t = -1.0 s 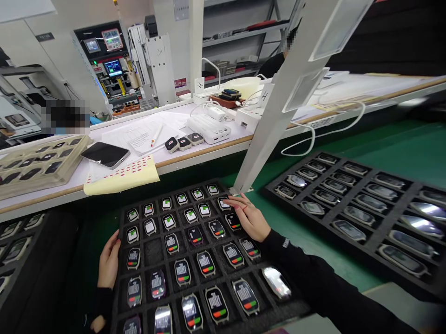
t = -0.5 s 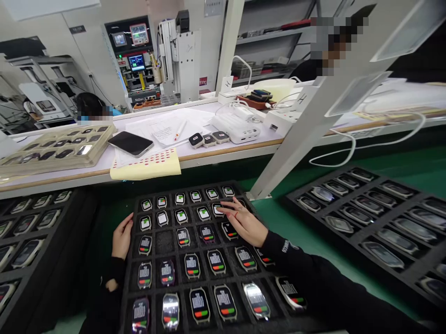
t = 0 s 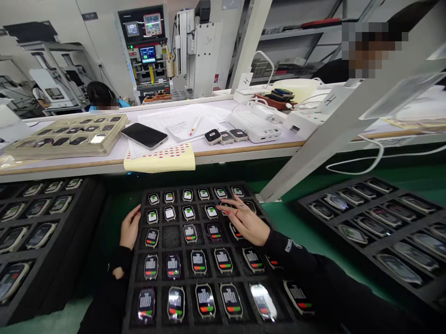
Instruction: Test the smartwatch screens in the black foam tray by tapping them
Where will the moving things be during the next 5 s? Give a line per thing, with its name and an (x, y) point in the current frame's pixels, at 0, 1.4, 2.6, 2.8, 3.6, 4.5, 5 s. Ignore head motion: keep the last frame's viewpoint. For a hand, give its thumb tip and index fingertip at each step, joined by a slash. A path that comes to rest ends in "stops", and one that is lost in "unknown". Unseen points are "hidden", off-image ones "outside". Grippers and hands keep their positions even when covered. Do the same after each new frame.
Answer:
left hand: (140, 211)/(142, 205) (142, 213)/(143, 205) (146, 215)/(143, 203) (142, 215)/(142, 204) (149, 219)/(141, 206) stops
right hand: (227, 212)/(214, 208) (188, 219)/(180, 220) (199, 209)/(197, 214) (216, 199)/(221, 211) (252, 196)/(251, 192) unknown

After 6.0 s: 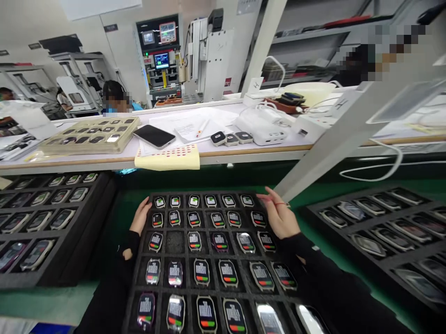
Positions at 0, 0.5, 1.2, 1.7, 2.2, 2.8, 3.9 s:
right hand: (265, 201)/(264, 190) (256, 202)/(244, 197) (243, 203)/(232, 200) (232, 203)/(223, 199) (216, 204)/(206, 202) (205, 202)/(196, 202) (177, 205)/(170, 205)

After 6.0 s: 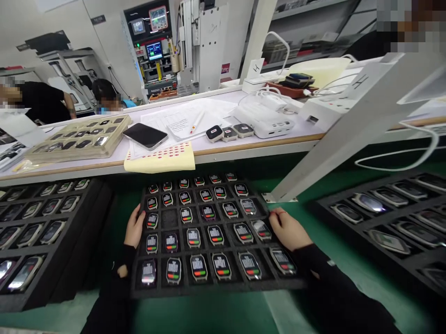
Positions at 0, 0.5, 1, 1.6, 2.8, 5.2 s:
left hand: (143, 210)/(142, 203) (142, 208)/(141, 202) (140, 212)/(140, 205) (142, 235)/(138, 222) (153, 270)/(133, 235) (145, 239)/(138, 222)
right hand: (269, 214)/(270, 217) (282, 240)/(272, 219) (287, 253)/(281, 228) (277, 296)/(261, 269) (211, 299)/(193, 272) unknown

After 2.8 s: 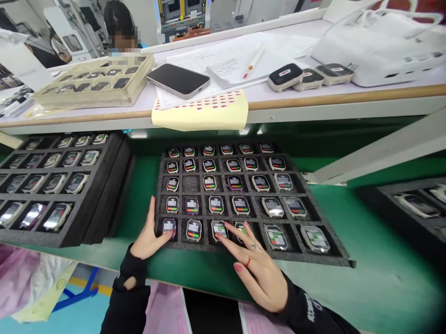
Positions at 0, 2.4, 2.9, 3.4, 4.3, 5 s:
left hand: (173, 229)/(151, 197) (164, 201)/(155, 185) (165, 200)/(155, 184) (166, 202)/(157, 185) (173, 207)/(156, 182) (171, 205)/(156, 182)

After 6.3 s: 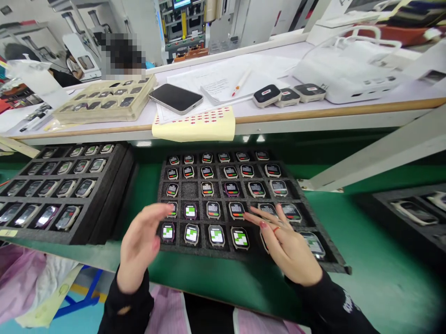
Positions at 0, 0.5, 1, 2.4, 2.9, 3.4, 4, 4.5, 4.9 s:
black foam tray of lit smartwatches: (223, 199) (223, 199) (223, 199) (223, 199) (223, 199) (223, 199) (226, 203) (229, 221) (223, 220)
right hand: (261, 226)/(242, 220) (261, 229)/(242, 220) (231, 227)/(214, 215) (275, 228)/(256, 215) (323, 230)/(300, 211) (329, 219)/(311, 205) (337, 226)/(315, 208) (325, 251)/(341, 229) (291, 235)/(328, 217)

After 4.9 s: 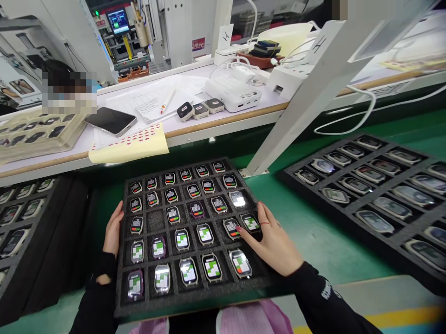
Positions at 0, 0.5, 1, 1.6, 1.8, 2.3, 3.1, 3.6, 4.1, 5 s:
left hand: (124, 211)/(123, 201) (128, 215)/(124, 204) (126, 209)/(126, 199) (128, 209)/(125, 199) (128, 209)/(126, 199) (128, 210)/(126, 199) (128, 210)/(126, 199) (128, 210)/(127, 199) (131, 213)/(126, 200) (138, 233)/(126, 206)
right hand: (240, 225)/(259, 200) (257, 226)/(264, 204) (243, 207)/(242, 195) (247, 209)/(246, 194) (242, 206)/(242, 195) (243, 206)/(242, 195) (257, 211)/(247, 198) (244, 219)/(226, 206) (224, 231)/(204, 213) (191, 243)/(172, 225)

